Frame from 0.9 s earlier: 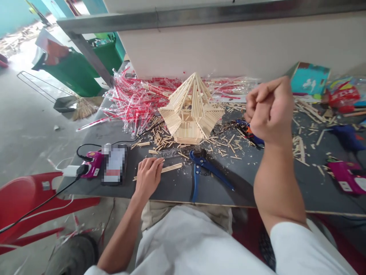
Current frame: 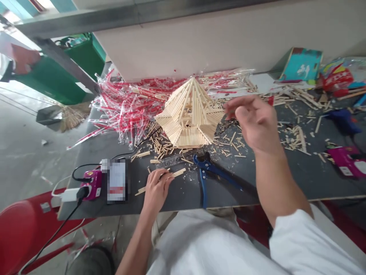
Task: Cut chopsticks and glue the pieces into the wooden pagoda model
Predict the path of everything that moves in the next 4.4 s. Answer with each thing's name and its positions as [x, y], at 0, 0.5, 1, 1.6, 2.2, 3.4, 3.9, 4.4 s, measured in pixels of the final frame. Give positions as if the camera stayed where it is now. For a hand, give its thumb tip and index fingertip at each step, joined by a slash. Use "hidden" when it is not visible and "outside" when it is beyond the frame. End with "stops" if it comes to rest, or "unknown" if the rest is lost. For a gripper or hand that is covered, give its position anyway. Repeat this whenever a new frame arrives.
wooden chopstick: [176, 173] [176, 173] [176, 173] [174, 178] [148, 178] [194, 123] [187, 120] [190, 118]
left hand: [170, 178]/[173, 175] [171, 176]/[173, 175] [170, 178]/[173, 176] [166, 186]/[170, 183] [150, 187]/[153, 176] [196, 136]/[198, 134] [191, 135]/[190, 137] [194, 131]/[196, 139]
right hand: [237, 113]/[231, 104] [220, 160]/[221, 150] [226, 180]/[224, 176] [227, 179]/[226, 176] [226, 179]/[225, 176] [232, 181]/[229, 177] unknown

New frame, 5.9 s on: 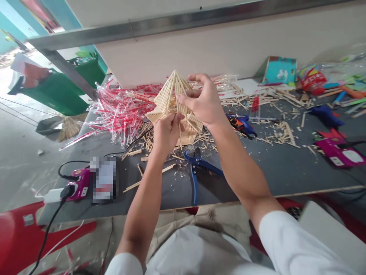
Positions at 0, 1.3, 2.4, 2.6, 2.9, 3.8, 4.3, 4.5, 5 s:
left hand: [180, 114]/[184, 125] [179, 117]/[182, 125] [178, 119]/[181, 126] [179, 119]/[181, 123] [182, 118]/[181, 121] [179, 117]/[180, 120] stops

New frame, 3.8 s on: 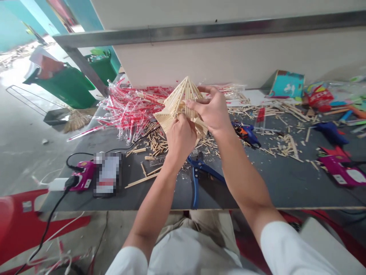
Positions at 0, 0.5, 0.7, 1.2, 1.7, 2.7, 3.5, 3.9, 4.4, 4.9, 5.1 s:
wooden pagoda model: [184, 108] [182, 109] [182, 108] [182, 109] [183, 109] [187, 115] stops
wooden chopstick: [185, 105] [184, 107] [184, 105] [184, 106] [183, 106] [212, 144] [205, 146] stops
left hand: [187, 121]/[187, 123] [190, 123]/[187, 123] [189, 123]/[187, 122] [189, 121]/[186, 122] [189, 120]/[187, 121] [200, 154]/[201, 155] [196, 154]/[196, 155] stops
right hand: [183, 100]/[195, 89] [186, 102]/[192, 86] [186, 101]/[193, 85] [184, 99]/[195, 88] [191, 101]/[198, 91] [213, 148]/[210, 142] [206, 148]/[206, 148] stops

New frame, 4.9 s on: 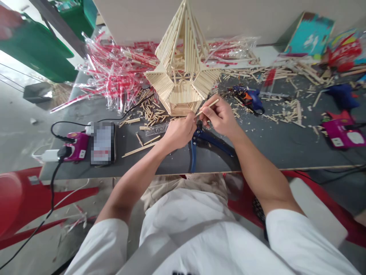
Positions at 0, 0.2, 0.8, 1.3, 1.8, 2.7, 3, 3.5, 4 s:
wooden chopstick: [203, 111] [204, 110] [204, 110] [204, 110] [205, 111] [203, 116] [220, 98] [202, 119] [199, 113]
left hand: [193, 121]/[193, 123] [193, 121]/[194, 123] [194, 121]/[195, 124] [195, 120]/[194, 126] [195, 120]/[200, 127] [207, 121]/[210, 128] [198, 117]/[195, 123] [196, 122]/[198, 118] [193, 120]/[193, 117]
right hand: [204, 110]/[204, 111] [204, 110]/[205, 110] [206, 110]/[205, 111] [207, 109]/[206, 110] [209, 106]/[208, 109] [205, 114]/[202, 116] [219, 100]/[209, 108] [201, 122]/[201, 123] [194, 158]/[210, 131]

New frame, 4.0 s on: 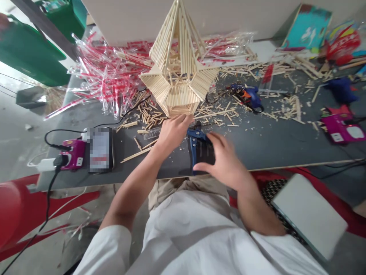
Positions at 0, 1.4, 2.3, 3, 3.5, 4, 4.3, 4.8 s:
blue cutting pliers: [199, 141] [213, 139] [201, 150] [201, 149] [215, 145] [210, 133] [209, 132] [207, 135]
right hand: [195, 161]/[209, 133] [250, 136]/[252, 129] [212, 174]/[212, 169] [208, 160]/[212, 138] [221, 152]/[218, 154] [210, 142]/[209, 143] [208, 142]/[208, 146] [207, 143]/[205, 146]

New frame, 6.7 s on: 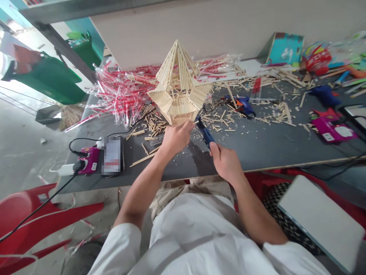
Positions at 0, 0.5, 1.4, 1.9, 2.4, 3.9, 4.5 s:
blue cutting pliers: [206, 135] [208, 142] stops
wooden chopstick: [195, 122] [189, 115] [175, 109] [172, 104] [167, 102] [179, 73] [179, 77]
cut chopstick piece: [232, 96] hidden hidden [249, 85] [203, 121] [198, 141] [198, 141]
left hand: [191, 127]/[191, 128] [189, 120]/[193, 117] [177, 113]/[179, 109] [173, 110]/[175, 105] [171, 110]/[163, 102] [177, 82]/[173, 55] [183, 100]/[177, 57]
right hand: [211, 143]/[210, 154] [209, 150]/[222, 145] [245, 93]/[245, 90] [247, 80]/[251, 78] [207, 117]/[208, 115] [180, 100]/[185, 88] [179, 97]/[186, 86]

